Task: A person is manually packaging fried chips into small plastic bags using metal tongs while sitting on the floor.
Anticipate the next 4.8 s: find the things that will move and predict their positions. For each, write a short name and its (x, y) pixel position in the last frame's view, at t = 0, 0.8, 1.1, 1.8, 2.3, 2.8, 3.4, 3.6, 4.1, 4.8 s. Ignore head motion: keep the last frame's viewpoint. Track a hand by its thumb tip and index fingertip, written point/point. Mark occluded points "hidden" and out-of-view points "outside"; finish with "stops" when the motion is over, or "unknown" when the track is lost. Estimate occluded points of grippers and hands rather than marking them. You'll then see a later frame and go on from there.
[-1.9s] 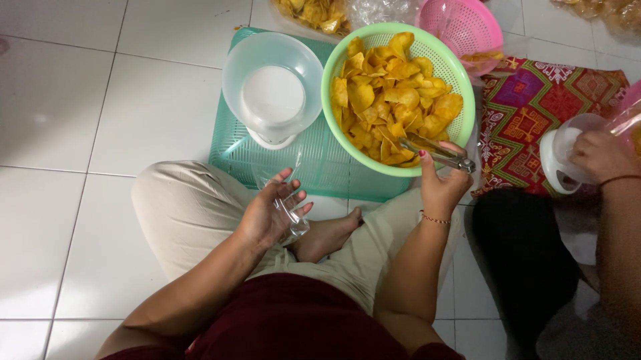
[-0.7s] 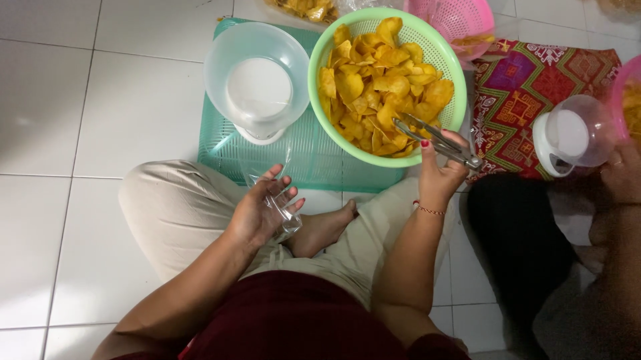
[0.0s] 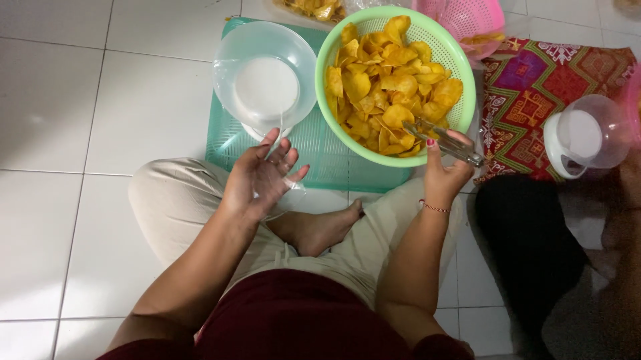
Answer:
metal tongs: (446, 142) (403, 205) (380, 197) (334, 193) (337, 200) (332, 182) (337, 186) (330, 184) (343, 186) (435, 140)
small clear plastic bag: (265, 155) (273, 151) (277, 154) (278, 150) (267, 141) (285, 151) (296, 172) (297, 172) (280, 161) (266, 153)
curled yellow fried chip: (398, 117) (305, 176) (295, 161) (272, 128) (257, 118) (275, 125) (285, 151) (286, 150) (265, 136) (248, 124)
left hand: (266, 145)/(276, 131) (259, 108)/(279, 114) (263, 107)/(287, 112) (272, 119)/(283, 115) (260, 118)/(277, 113) (276, 126)/(290, 126) (276, 127)/(288, 117) (278, 129)/(283, 120) (255, 117)/(264, 113) (243, 112)/(246, 115)
right hand: (427, 137)/(447, 132) (392, 224)/(409, 204) (362, 212)/(376, 196) (316, 201)/(323, 190) (318, 215)/(331, 196) (310, 196)/(329, 176) (313, 190)/(324, 177) (309, 189)/(321, 176) (319, 204)/(340, 177) (417, 142)/(457, 127)

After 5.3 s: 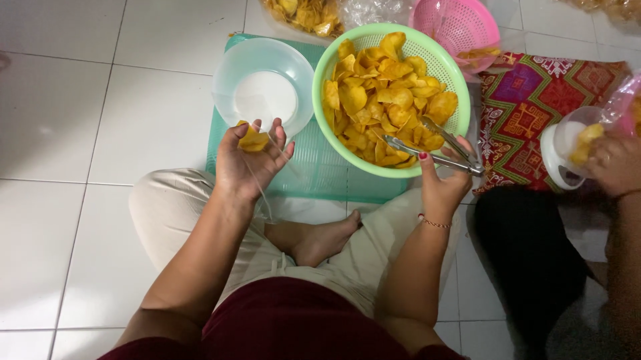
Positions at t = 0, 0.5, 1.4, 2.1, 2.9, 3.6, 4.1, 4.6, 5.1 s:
metal tongs: (438, 151) (421, 149) (421, 149) (420, 149) (428, 147) (409, 147) (424, 146) (428, 148) (439, 151)
small clear plastic bag: (268, 165) (267, 167) (268, 169) (267, 170) (269, 175) (270, 175) stops
curled yellow fried chip: (252, 139) (252, 142) (251, 144) (251, 146) (255, 147) (257, 148) (254, 150) (257, 152) (258, 153)
left hand: (247, 124)/(254, 123) (246, 129)/(254, 125) (247, 133)/(254, 128) (248, 135)/(255, 130) (249, 136)/(260, 128) (252, 137)/(263, 128) stops
right hand: (419, 151)/(460, 136) (402, 148)/(431, 133) (401, 145)/(424, 133) (398, 146)/(428, 135) (402, 151)/(439, 134) (383, 154)/(419, 132) (400, 144)/(439, 131) (408, 145)/(439, 142) (422, 145)/(443, 142)

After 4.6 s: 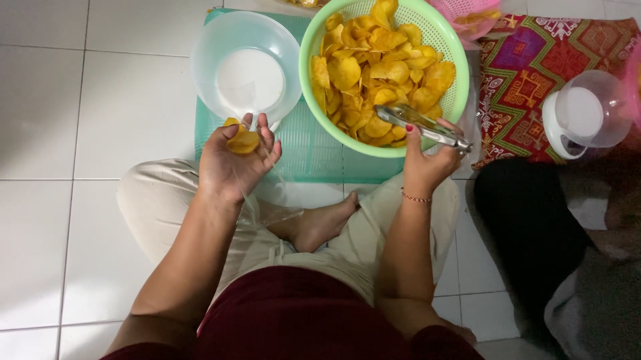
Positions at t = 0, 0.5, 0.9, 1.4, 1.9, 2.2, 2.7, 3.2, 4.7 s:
metal tongs: (424, 126) (435, 129) (430, 128) (412, 130) (434, 130) (432, 129) (427, 129) (436, 129) (445, 140)
round yellow fried chip: (386, 98) (377, 89) (371, 107) (371, 107) (371, 107) (371, 107) (371, 107) (378, 108) (390, 99)
left hand: (235, 127)/(246, 115) (236, 127)/(248, 115) (236, 128)/(247, 116) (232, 128)/(244, 115) (228, 127)/(240, 114) (229, 127)/(240, 115) (230, 126)/(242, 113) (226, 127)/(237, 116) (217, 116)/(235, 115)
right hand: (403, 123)/(436, 119) (417, 123)/(439, 119) (415, 122)/(433, 114) (397, 127)/(413, 119) (418, 126)/(434, 119) (416, 124)/(433, 119) (410, 126)/(425, 119) (421, 125)/(436, 119) (429, 137)/(447, 130)

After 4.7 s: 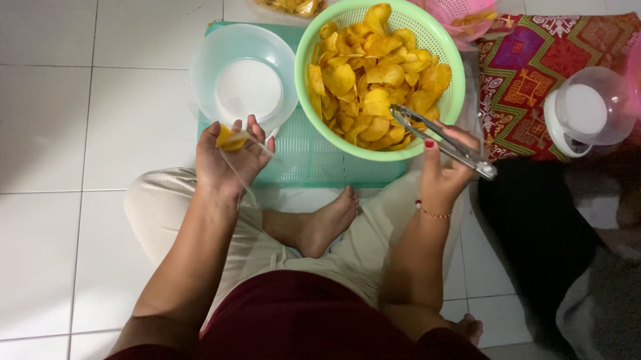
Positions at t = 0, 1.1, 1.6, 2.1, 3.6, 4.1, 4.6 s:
metal tongs: (443, 141) (323, 207) (315, 200) (306, 189) (302, 194) (311, 198) (305, 188)
small clear plastic bag: (250, 162) (277, 172) (263, 163) (271, 165) (269, 161) (265, 159) (274, 159)
curled yellow fried chip: (231, 139) (258, 131) (227, 124) (237, 122) (235, 120) (230, 121) (238, 128)
round yellow fried chip: (378, 102) (250, 155) (231, 146) (236, 147) (236, 143) (241, 140) (250, 142)
left hand: (218, 123)/(235, 122) (246, 116)/(264, 115) (237, 118)/(245, 117) (249, 122)/(258, 120) (245, 125)/(267, 124) (241, 124)/(261, 125) (253, 129)/(272, 127)
right hand: (426, 139)/(445, 131) (308, 215)/(310, 206) (300, 219)/(309, 198) (293, 203)/(297, 184) (286, 201)/(293, 187) (293, 207)/(303, 188) (286, 195)/(299, 176)

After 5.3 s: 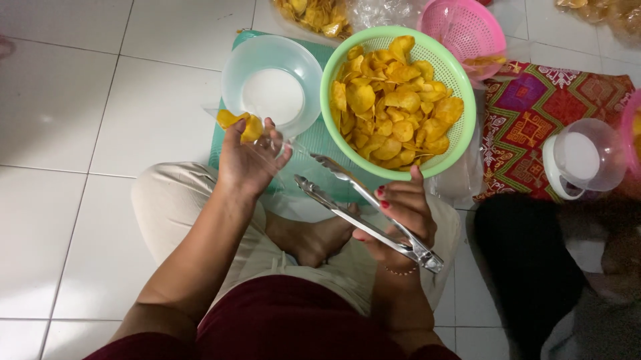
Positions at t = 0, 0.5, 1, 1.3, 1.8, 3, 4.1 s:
metal tongs: (371, 215) (356, 207) (353, 206) (348, 207) (347, 208) (343, 213) (347, 208)
small clear plastic bag: (266, 146) (285, 161) (290, 164) (286, 156) (283, 154) (277, 158) (281, 160)
curled yellow fried chip: (230, 120) (262, 124) (268, 131) (263, 123) (258, 116) (257, 120) (253, 115)
round yellow fried chip: (250, 129) (279, 138) (283, 138) (278, 131) (275, 128) (270, 135) (266, 133)
left hand: (243, 119)/(260, 121) (270, 130)/(288, 129) (287, 149)/(291, 133) (280, 142)/(289, 129) (267, 131)/(286, 127) (266, 130)/(276, 119) (245, 124)/(267, 112)
right hand: (348, 234)/(374, 204) (335, 214)/(350, 200) (332, 210)/(345, 199) (329, 214)/(341, 203) (328, 217)/(340, 205) (326, 223)/(338, 208) (329, 217)/(340, 202)

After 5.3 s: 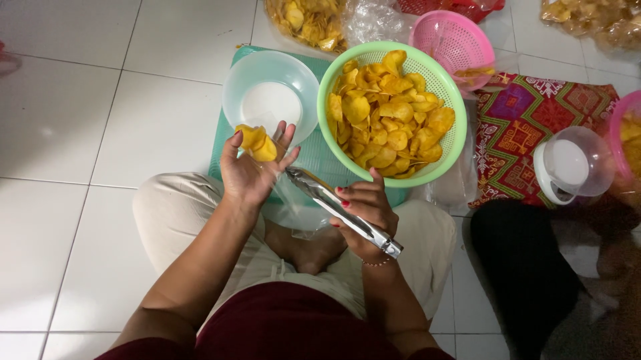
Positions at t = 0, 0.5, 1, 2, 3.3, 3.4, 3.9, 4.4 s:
metal tongs: (344, 211) (342, 210) (343, 211) (427, 184) (406, 160) (409, 160) (395, 159) (401, 161)
right hand: (326, 220)/(339, 205) (326, 220)/(337, 203) (328, 220)/(339, 204) (409, 193)/(440, 178) (385, 161)/(419, 141) (389, 159)/(424, 142) (375, 163)/(405, 143) (379, 165)/(409, 146)

